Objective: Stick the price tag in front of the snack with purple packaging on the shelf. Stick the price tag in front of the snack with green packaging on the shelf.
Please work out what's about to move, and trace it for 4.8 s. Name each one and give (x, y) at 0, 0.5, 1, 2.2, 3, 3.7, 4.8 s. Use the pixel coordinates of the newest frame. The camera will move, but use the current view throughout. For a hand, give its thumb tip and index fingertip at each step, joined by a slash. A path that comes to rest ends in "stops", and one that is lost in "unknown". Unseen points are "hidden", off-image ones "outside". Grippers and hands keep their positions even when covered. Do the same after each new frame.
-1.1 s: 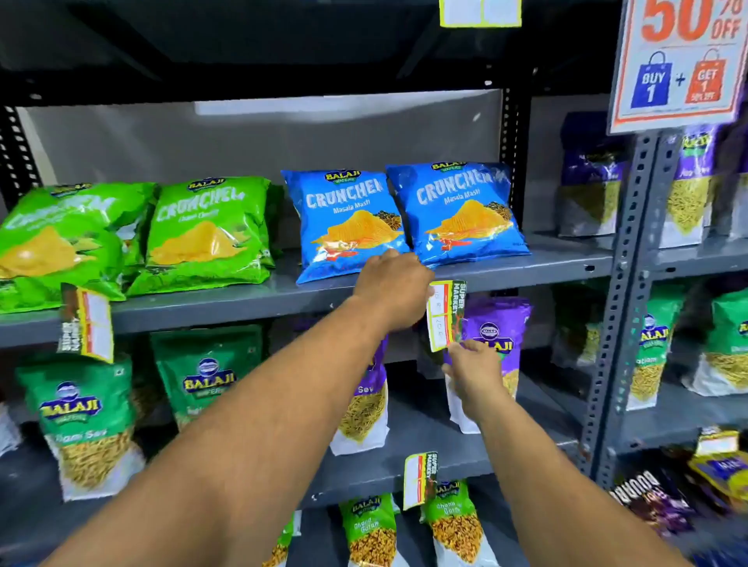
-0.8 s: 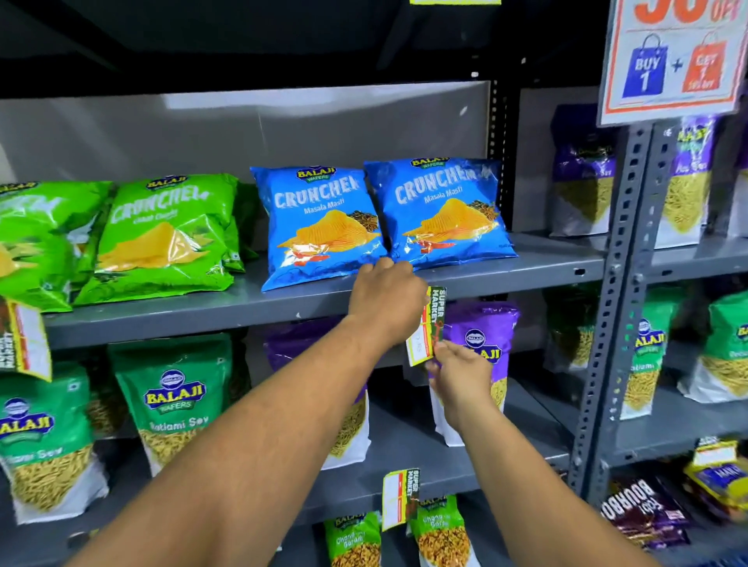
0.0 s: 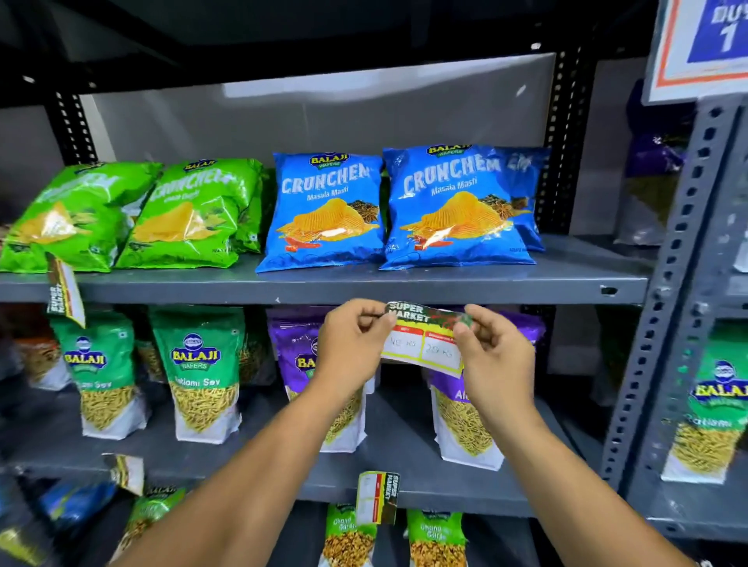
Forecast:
yellow supermarket price tag: (423, 337) (423, 324) (423, 310) (436, 298) (436, 298) (436, 298) hidden
yellow supermarket price tag: (378, 498) (378, 498) (378, 498) (376, 506) (394, 522) (388, 510) (262, 502)
yellow supermarket price tag: (125, 471) (125, 471) (125, 471) (125, 471) (125, 471) (125, 471) (92, 476)
left hand: (391, 314)/(390, 316) (386, 301)/(383, 306) (385, 288)/(358, 295) (386, 481)/(386, 483) (374, 505)/(372, 511) (367, 493)/(339, 509) (112, 487)/(107, 489)
right hand: (457, 322)/(459, 308) (447, 299)/(456, 297) (447, 283)/(464, 297) (392, 536)/(394, 542) (424, 513)/(427, 514) (424, 498)/(449, 507) (119, 473)/(114, 450)

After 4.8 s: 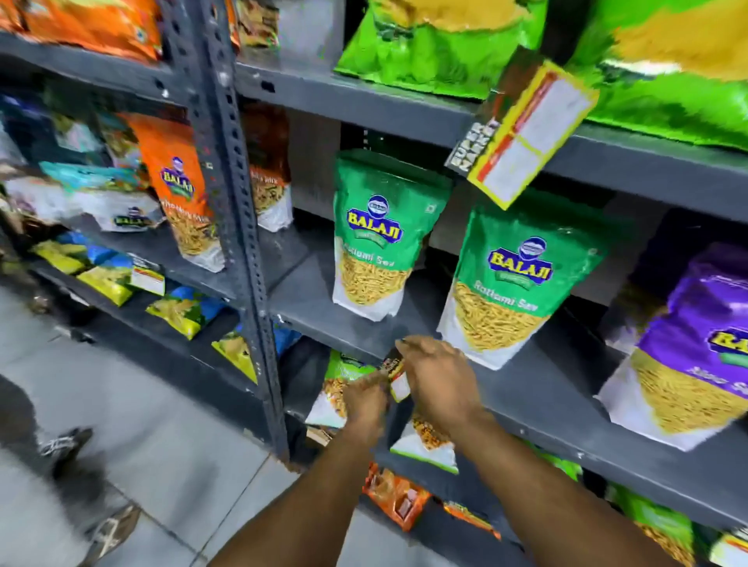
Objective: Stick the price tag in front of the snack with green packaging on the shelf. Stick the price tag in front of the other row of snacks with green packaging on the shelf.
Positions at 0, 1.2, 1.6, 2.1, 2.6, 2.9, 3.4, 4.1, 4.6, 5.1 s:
yellow supermarket price tag: (522, 129) (522, 129) (522, 129) (522, 129) (496, 147) (494, 151) (484, 199) (490, 198) (498, 180) (501, 171)
left hand: (385, 376)/(389, 381) (373, 366)/(370, 372) (375, 357)/(354, 360) (455, 215)/(463, 203) (474, 156)/(481, 166) (472, 151)/(477, 156) (445, 162)/(449, 171) (466, 152)/(467, 169) (474, 120)/(466, 139) (481, 112)/(459, 135)
right hand: (415, 376)/(404, 346) (421, 381)/(422, 387) (418, 373)/(438, 374) (503, 196)/(512, 203) (511, 68)/(523, 15) (513, 70)/(510, 38) (511, 156)/(519, 148) (543, 160)/(551, 170) (554, 138)/(562, 150) (551, 125)/(564, 143)

